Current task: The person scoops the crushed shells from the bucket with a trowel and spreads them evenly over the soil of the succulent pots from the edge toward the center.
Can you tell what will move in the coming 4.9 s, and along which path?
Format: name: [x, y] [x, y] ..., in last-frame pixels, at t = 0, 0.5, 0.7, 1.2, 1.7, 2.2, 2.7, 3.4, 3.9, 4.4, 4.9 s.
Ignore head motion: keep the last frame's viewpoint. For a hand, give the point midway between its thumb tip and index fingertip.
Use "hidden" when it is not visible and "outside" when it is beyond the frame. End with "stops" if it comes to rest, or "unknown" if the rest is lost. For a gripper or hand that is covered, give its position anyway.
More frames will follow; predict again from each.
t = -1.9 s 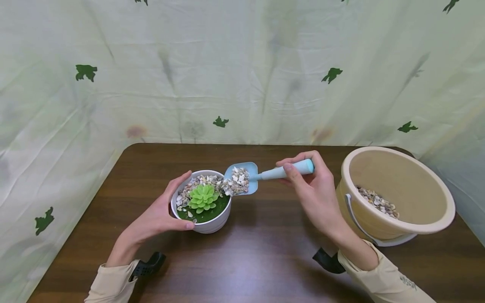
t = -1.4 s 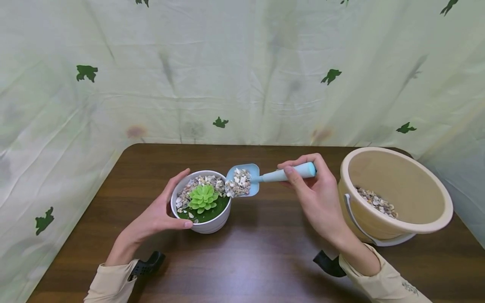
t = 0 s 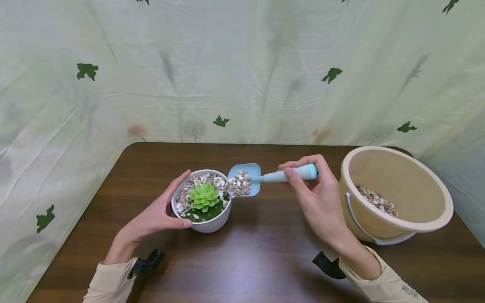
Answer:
light blue trowel: [271, 177] [269, 176] [269, 176] [267, 175] [266, 178] [265, 177] [263, 176] [260, 172] [264, 172] [265, 175] [265, 177]
right hand: [282, 170] [281, 171] [280, 172] [279, 172] [277, 176] [274, 176] [272, 175] [267, 169] [273, 169] [271, 174] [270, 178]

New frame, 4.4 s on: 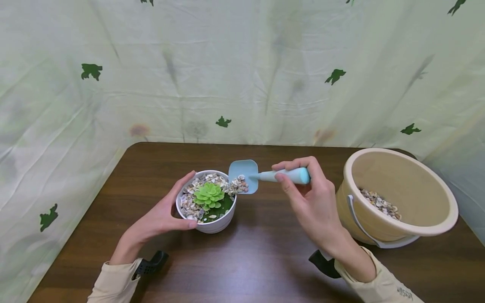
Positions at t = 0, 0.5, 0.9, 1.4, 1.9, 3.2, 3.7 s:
light blue trowel: [268, 176] [267, 178] [262, 181] [261, 176] [296, 171] [426, 164] [395, 173]
left hand: [189, 196] [190, 197] [190, 196] [189, 196] [177, 207] [309, 223] [354, 183]
right hand: [274, 175] [273, 179] [268, 189] [275, 187] [323, 162] [456, 147] [396, 162]

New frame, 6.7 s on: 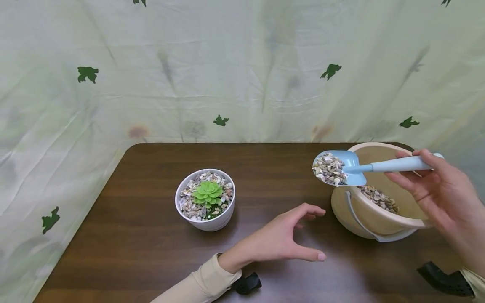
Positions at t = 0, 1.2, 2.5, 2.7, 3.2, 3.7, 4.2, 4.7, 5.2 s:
light blue trowel: [376, 167] [298, 183] [270, 188] [270, 188] [270, 185] [270, 183] stops
left hand: [318, 232] [202, 256] [189, 190] [189, 193] stops
right hand: [410, 154] [327, 171] [291, 177] [289, 178] [288, 178] [287, 176] [284, 177] stops

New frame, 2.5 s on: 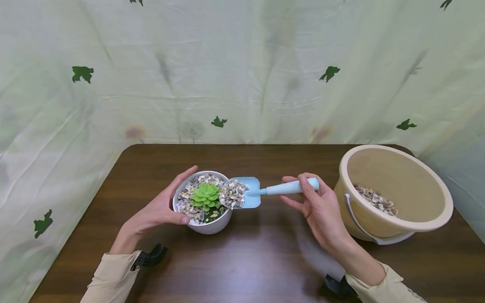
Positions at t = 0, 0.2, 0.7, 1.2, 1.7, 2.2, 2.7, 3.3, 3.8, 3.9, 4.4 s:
light blue trowel: [270, 190] [270, 190] [269, 187] [269, 186] [268, 185] [268, 185] [268, 183] [269, 182] stops
right hand: [291, 179] [289, 181] [288, 180] [286, 178] [285, 180] [283, 180] [281, 179] [282, 177] [285, 176] [284, 176] [280, 174]

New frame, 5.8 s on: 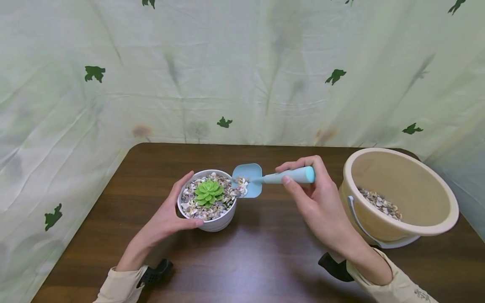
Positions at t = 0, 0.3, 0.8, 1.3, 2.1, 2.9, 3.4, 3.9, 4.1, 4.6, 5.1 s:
light blue trowel: [271, 178] [271, 180] [272, 180] [267, 185] [266, 180] [295, 166] [398, 143] [436, 144] [426, 165] [391, 189] [380, 189]
right hand: [280, 175] [281, 177] [281, 178] [273, 187] [273, 187] [316, 167] [441, 138] [472, 122] [442, 133] [386, 159] [373, 161]

